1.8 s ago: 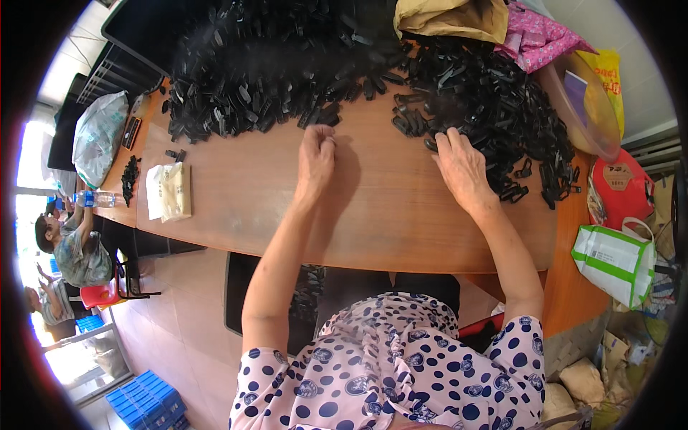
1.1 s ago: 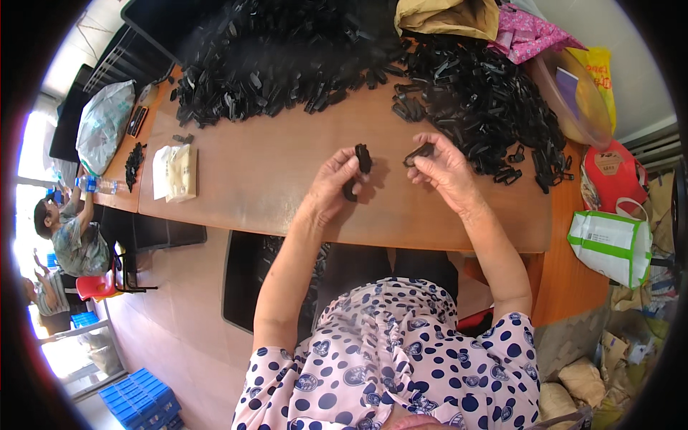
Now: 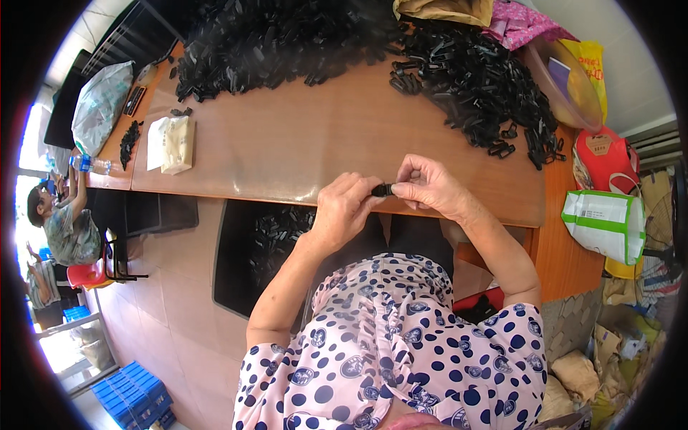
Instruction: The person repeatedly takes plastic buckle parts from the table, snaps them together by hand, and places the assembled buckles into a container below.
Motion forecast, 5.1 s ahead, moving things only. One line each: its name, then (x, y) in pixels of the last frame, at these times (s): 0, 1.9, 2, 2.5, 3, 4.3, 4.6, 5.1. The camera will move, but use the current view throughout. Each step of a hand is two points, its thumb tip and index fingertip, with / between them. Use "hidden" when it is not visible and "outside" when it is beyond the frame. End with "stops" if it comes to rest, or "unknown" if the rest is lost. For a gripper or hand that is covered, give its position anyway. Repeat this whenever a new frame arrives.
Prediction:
black plastic buckle body: hidden (341, 78) (343, 90) (351, 149) (372, 170) (386, 185) (372, 177) hidden
black plastic buckle loop: hidden hidden hidden (419, 72) (393, 154) (394, 195) (379, 181) hidden
left hand: (377, 196)/(378, 183) (335, 82)/(333, 77) (338, 97)/(335, 93) (353, 155)/(348, 142) (373, 179)/(373, 166) (386, 194)/(386, 183) (377, 182)/(384, 169) (380, 133)/(378, 121)
right hand: (395, 189)/(400, 184) (408, 85)/(415, 75) (407, 87)/(410, 77) (422, 74)/(423, 71) (401, 147)/(400, 141) (397, 182)/(381, 196) (382, 179)/(364, 192) (384, 114)/(378, 111)

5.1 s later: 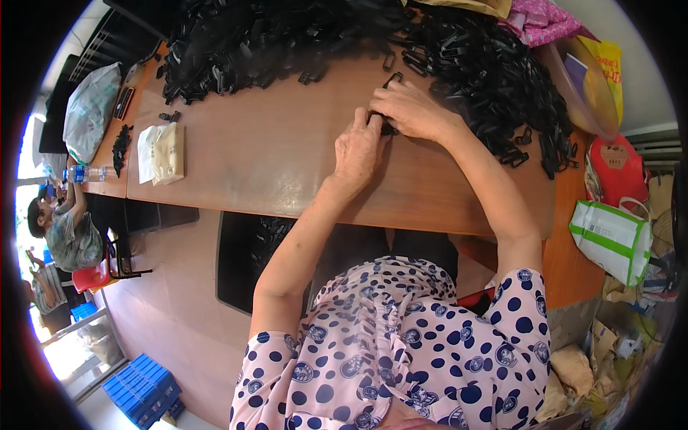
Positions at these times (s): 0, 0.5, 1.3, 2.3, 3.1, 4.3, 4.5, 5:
black plastic buckle body: (386, 128) (356, 163) (385, 210) (373, 239) (301, 268) hidden hidden hidden
black plastic buckle loop: (376, 114) (379, 152) (400, 210) (385, 241) (307, 272) hidden hidden hidden
black plastic buckle loop: (402, 114) (402, 114) (402, 114) (402, 114) (402, 114) (382, 163) (396, 166) (395, 186)
black plastic buckle body: hidden hidden hidden hidden hidden (326, 108) (351, 124) (380, 179)
left hand: (384, 137)/(382, 124) (369, 164)/(360, 149) (382, 210)/(385, 196) (381, 247)/(378, 230) (302, 273)/(305, 257) (321, 113)/(324, 101) (351, 137)/(342, 132) (377, 189)/(370, 181)
right hand: (389, 115)/(383, 112) (386, 150)/(374, 147) (405, 203)/(403, 199) (384, 231)/(379, 231) (316, 264)/(311, 249) (382, 166)/(384, 157) (398, 167)/(398, 160) (402, 183)/(400, 179)

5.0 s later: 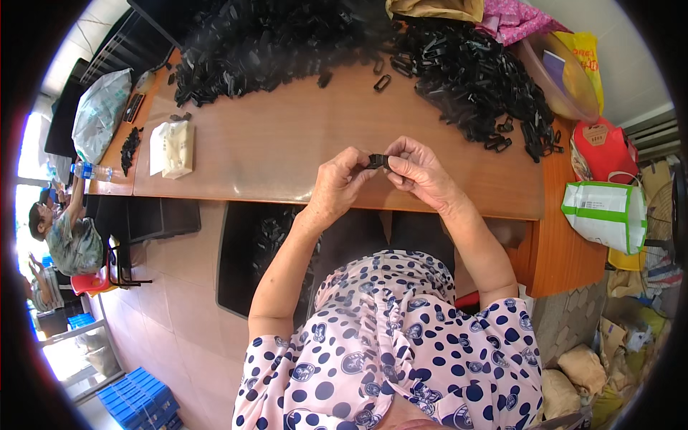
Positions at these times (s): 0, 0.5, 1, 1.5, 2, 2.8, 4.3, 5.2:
black plastic buckle loop: (387, 161) (383, 182) (389, 174) (386, 152) hidden hidden hidden hidden
black plastic buckle body: (374, 161) (374, 185) (380, 174) (381, 149) hidden hidden hidden hidden
black plastic buckle body: (324, 80) (324, 80) (324, 80) (324, 80) (326, 70) (362, 157) (395, 172) hidden
black plastic buckle loop: (382, 83) (382, 83) (382, 83) (382, 83) (383, 103) (386, 146) (407, 181) hidden
left hand: (372, 171)/(365, 163) (372, 192)/(373, 177) (385, 186)/(384, 170) (376, 150)/(384, 145) (323, 84)/(334, 76) (368, 161)/(367, 148) (397, 184)/(400, 170) (355, 62)/(361, 58)
right hand: (393, 159)/(392, 157) (387, 183)/(391, 181) (396, 165)/(372, 175) (381, 153)/(361, 165) (386, 97)/(374, 83) (397, 145)/(401, 137) (402, 178)/(374, 177) (398, 74)/(395, 65)

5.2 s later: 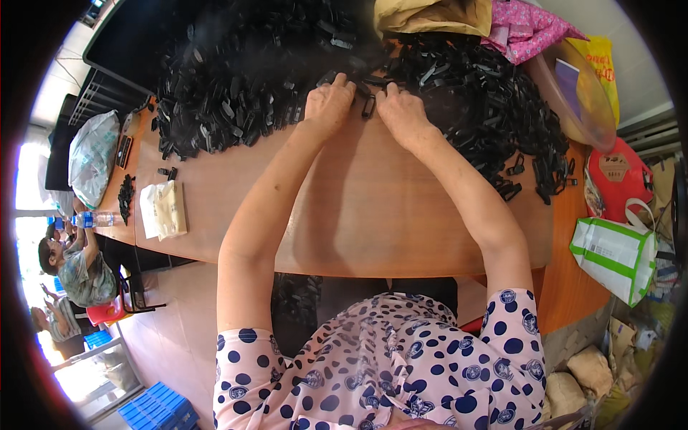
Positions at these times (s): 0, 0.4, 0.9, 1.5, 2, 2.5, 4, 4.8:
black plastic buckle body: hidden (364, 175) (361, 229) (371, 256) (371, 284) (354, 285) hidden hidden
black plastic buckle loop: hidden hidden (394, 221) (386, 257) (383, 278) (364, 296) hidden hidden
black plastic buckle body: hidden hidden hidden hidden hidden hidden (349, 195) (366, 264)
black plastic buckle loop: (369, 106) (369, 106) (369, 106) (369, 106) (369, 106) (369, 106) (370, 199) (378, 272)
left hand: (342, 100)/(348, 93) (356, 181)/(359, 171) (369, 237)/(361, 228) (370, 261)/(366, 249) (371, 286)/(366, 281) (352, 295)/(353, 280) (351, 205)/(347, 189) (366, 270)/(366, 257)
right hand: (392, 110)/(388, 99) (400, 152)/(386, 137) (404, 219)/(402, 208) (393, 256)/(392, 247) (386, 279)/(392, 275) (364, 299)/(346, 283) (378, 197)/(372, 192) (385, 268)/(382, 263)

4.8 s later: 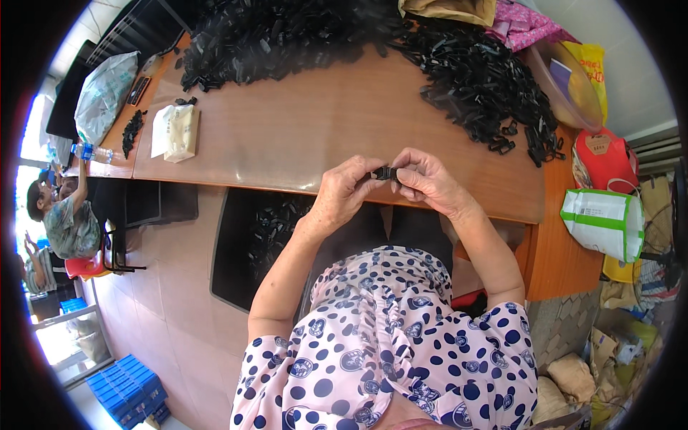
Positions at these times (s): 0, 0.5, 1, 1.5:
black plastic buckle body: (380, 173) (383, 188) (384, 181) (390, 179)
black plastic buckle loop: (393, 173) (393, 187) (392, 189) hidden
left hand: (379, 181)/(381, 165) (379, 193)/(384, 179) (384, 189)/(386, 181) (390, 180)/(400, 183)
right hand: (400, 171)/(397, 170) (395, 183)/(397, 183) (393, 179)/(379, 186) (396, 188)/(384, 205)

